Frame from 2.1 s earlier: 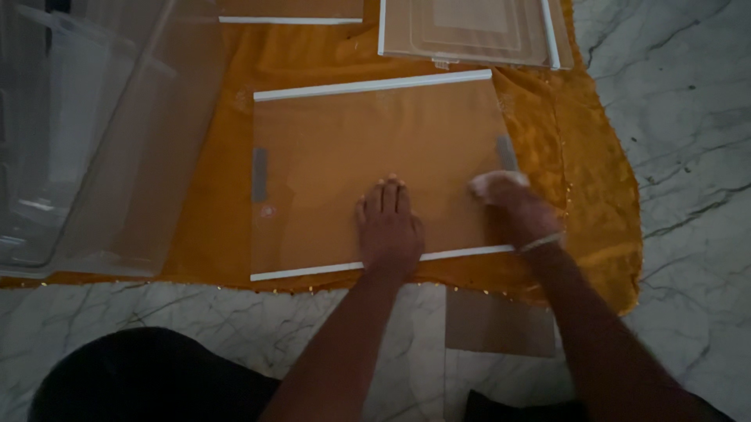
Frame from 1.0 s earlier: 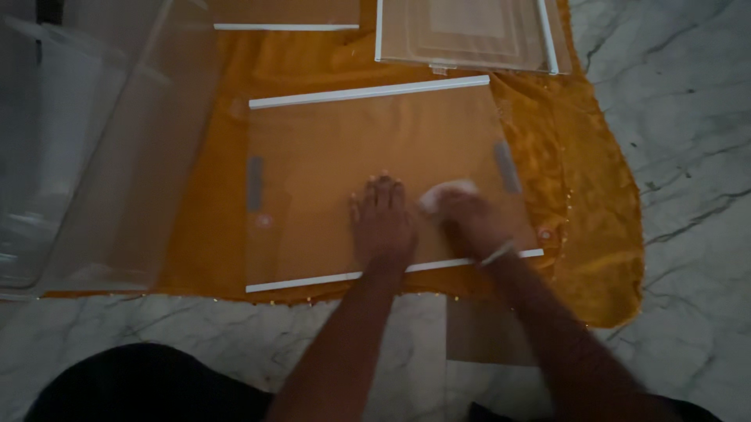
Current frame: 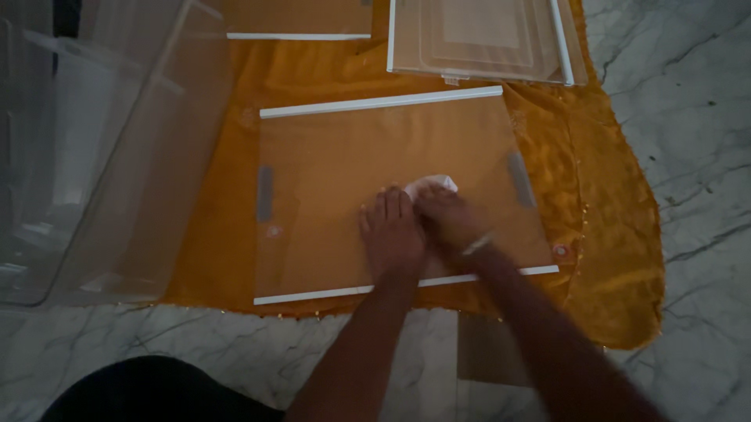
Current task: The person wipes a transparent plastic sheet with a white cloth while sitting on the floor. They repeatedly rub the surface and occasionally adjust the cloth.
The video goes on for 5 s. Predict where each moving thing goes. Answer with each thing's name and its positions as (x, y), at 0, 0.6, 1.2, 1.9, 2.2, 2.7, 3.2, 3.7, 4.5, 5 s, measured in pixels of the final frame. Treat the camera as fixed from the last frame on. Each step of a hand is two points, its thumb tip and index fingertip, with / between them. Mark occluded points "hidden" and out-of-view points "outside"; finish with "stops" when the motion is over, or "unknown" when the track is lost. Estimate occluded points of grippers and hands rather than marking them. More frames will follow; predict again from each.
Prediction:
small white cloth: (432, 188) (447, 208) (457, 202) (514, 180) (444, 189) (448, 173) (485, 164) (491, 155) (429, 128) (505, 156)
left hand: (415, 221)/(402, 192) (415, 221)/(398, 189) (419, 220)/(396, 185) (418, 215)/(401, 183) (414, 198)/(408, 186) (423, 189)/(419, 175) (426, 191)/(412, 158) (436, 189)/(419, 149) (424, 175)/(414, 143) (419, 168)/(407, 136)
right hand: (431, 214)/(422, 198) (450, 233)/(440, 219) (457, 226)/(446, 213) (506, 207)/(497, 187) (435, 212)/(427, 201) (435, 196)/(438, 180) (463, 177)/(468, 159) (473, 169)/(474, 155) (433, 148)/(427, 136) (496, 169)/(490, 158)

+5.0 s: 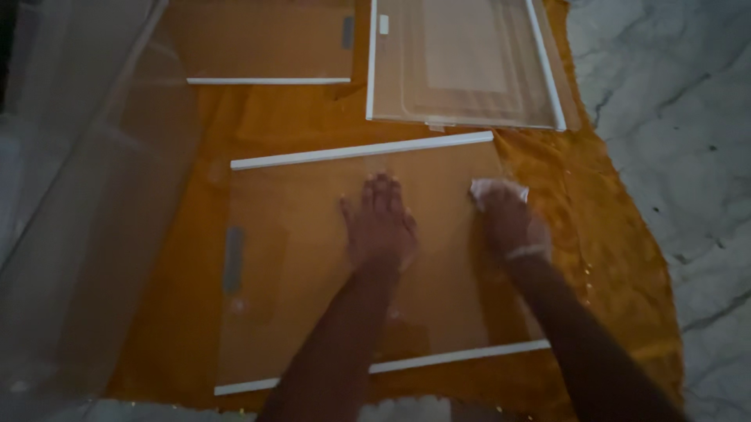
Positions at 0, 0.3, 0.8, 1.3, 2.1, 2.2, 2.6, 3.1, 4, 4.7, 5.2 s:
transparent sheet with white edge strips: (375, 252) (375, 252) (375, 252) (375, 252) (375, 252) (375, 252) (375, 252) (375, 252) (375, 252) (407, 254) (388, 253)
small white cloth: (499, 191) (501, 187) (512, 224) (531, 266) (528, 265) (538, 276) (548, 325) (490, 366) outside hidden hidden
left hand: (406, 212)/(391, 176) (415, 217)/(414, 183) (465, 245)/(452, 209) (472, 242)/(458, 207) (464, 244)/(446, 214) (470, 256)/(451, 218) (454, 358)/(440, 293) (411, 399)/(410, 352) (377, 408)/(387, 383) (247, 322)/(235, 330) (196, 327)/(209, 349)
right hand: (490, 206)/(483, 193) (487, 215)/(483, 190) (496, 256)/(497, 232) (514, 294)/(514, 266) (524, 298)/(514, 264) (531, 304)/(520, 270) (541, 354)/(527, 326) (476, 398)/(464, 369) (452, 407)/(450, 392) (358, 400)/(360, 386) (307, 393)/(317, 378)

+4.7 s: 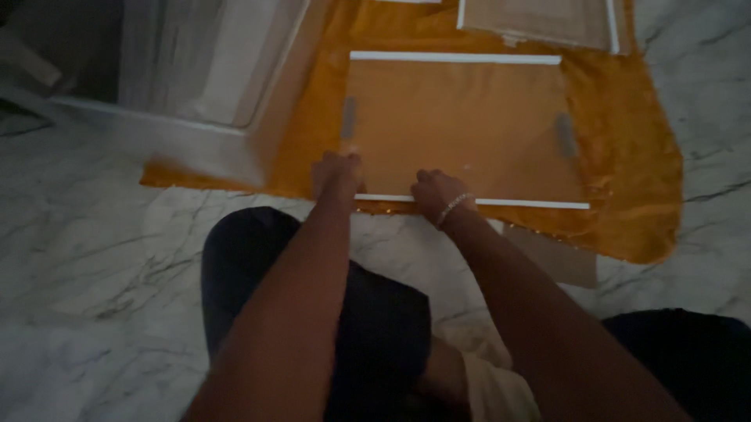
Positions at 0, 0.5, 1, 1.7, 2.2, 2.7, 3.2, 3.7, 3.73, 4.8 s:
transparent sheet with white edge strips: (458, 129) (445, 122) (456, 117) (467, 114) (473, 135) (493, 120) (486, 85) (487, 78) (490, 78) (490, 121)
left hand: (357, 152)/(342, 166) (338, 139)/(334, 165) (341, 137)/(355, 168) (348, 142)/(355, 167) (351, 158)/(356, 179) (351, 113)/(360, 130) (333, 6)/(353, 46) outside/(366, 19) outside/(368, 9) (569, 85)/(542, 75)
right hand: (424, 199)/(423, 197) (392, 195)/(396, 192) (388, 198)/(395, 192) (415, 187)/(413, 177) (475, 184)/(478, 182) (501, 132)/(500, 131) (488, 44)/(496, 42) (497, 42)/(512, 32) (498, 39)/(512, 29) outside

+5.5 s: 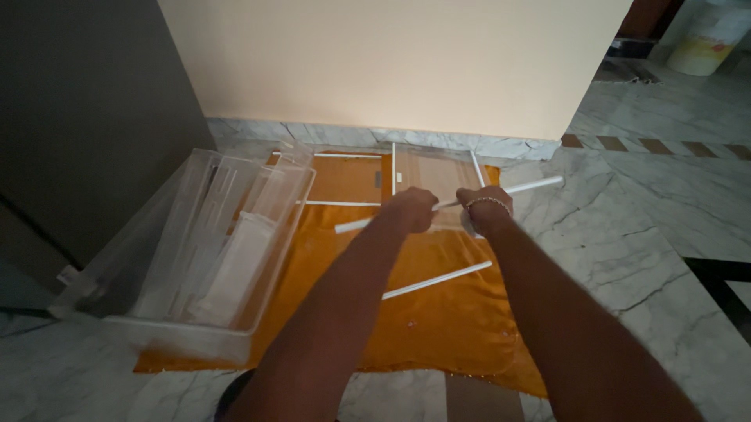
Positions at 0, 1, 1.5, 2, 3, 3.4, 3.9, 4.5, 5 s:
transparent sheet with white edge strips: (437, 246) (426, 243) (425, 239) (425, 225) (420, 224) (418, 241) (420, 256) (419, 251) (415, 249)
left hand: (431, 215)/(433, 209) (403, 219)/(411, 205) (384, 222)/(389, 215) (375, 216)/(377, 208) (373, 225)/(374, 223) (371, 263)/(374, 262) (387, 303)/(386, 301) (385, 302)/(383, 300) (380, 299)/(380, 297)
right hand: (458, 195)/(472, 207) (454, 215)/(450, 196) (462, 210)/(464, 205) (458, 211)/(458, 210) (453, 227)/(451, 229) (452, 266)/(449, 264) (443, 306)/(443, 302) (443, 312)/(439, 300) (446, 316)/(441, 300)

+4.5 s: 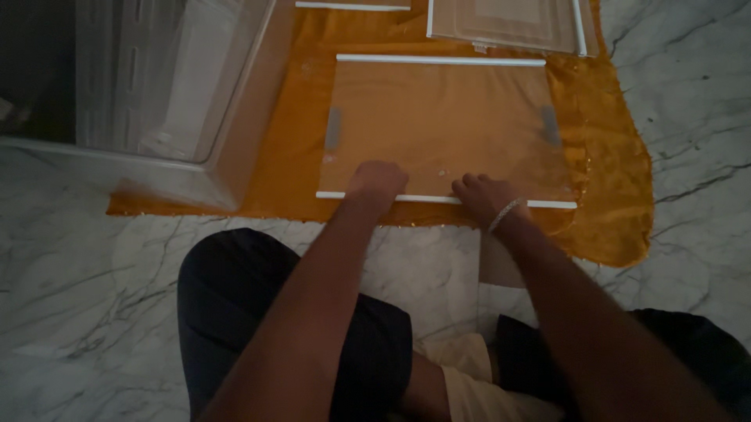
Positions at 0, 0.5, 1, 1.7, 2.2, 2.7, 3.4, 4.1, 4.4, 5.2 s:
small white cloth: hidden hidden hidden hidden hidden (475, 206) (431, 185) (409, 167) (368, 154) (364, 178)
left hand: (393, 189)/(391, 187) (387, 186)/(388, 183) (394, 192)/(395, 187) (390, 194)/(391, 193) (389, 194)/(391, 194) (381, 199)/(366, 176) (381, 205)/(339, 168) (362, 187)/(325, 146) (361, 201)/(322, 157) (351, 195)/(324, 161)
right hand: (465, 206)/(462, 192) (468, 211)/(463, 192) (470, 209)/(465, 195) (470, 208)/(465, 195) (475, 211)/(467, 197) (464, 191)/(469, 183) (430, 179)/(430, 167) (414, 165)/(416, 148) (369, 161)/(360, 144) (365, 198)/(354, 183)

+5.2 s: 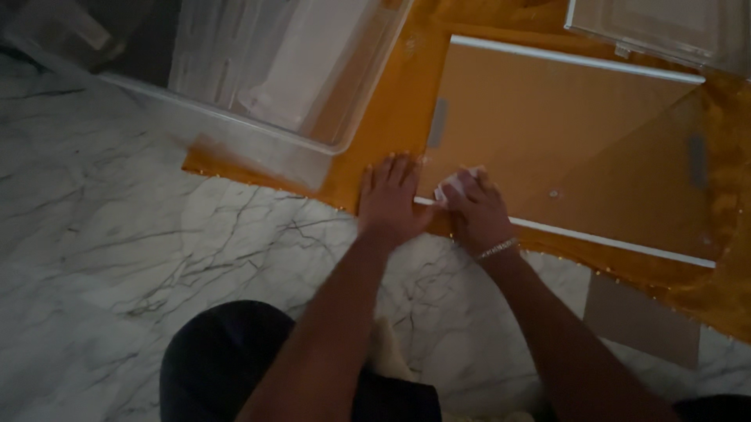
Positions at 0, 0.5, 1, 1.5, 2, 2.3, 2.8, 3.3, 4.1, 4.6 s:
small white cloth: (458, 185) (436, 192) (472, 190) (476, 192) (446, 196) (464, 195) (491, 191) (479, 190) (566, 209) (535, 199)
left hand: (442, 204)/(414, 156) (433, 214)/(420, 159) (435, 225)/(415, 159) (434, 241)/(411, 169) (436, 214)/(423, 166) (437, 218)/(423, 163) (454, 224)/(428, 162) (456, 222)/(427, 164) (452, 228)/(426, 169) (450, 231)/(426, 171)
right hand: (454, 209)/(445, 188) (430, 222)/(424, 200) (459, 216)/(460, 192) (454, 237)/(466, 191) (441, 227)/(435, 213) (465, 226)/(458, 209) (480, 224)/(476, 203) (470, 222)/(464, 209) (527, 218)/(546, 197) (509, 218)/(515, 194)

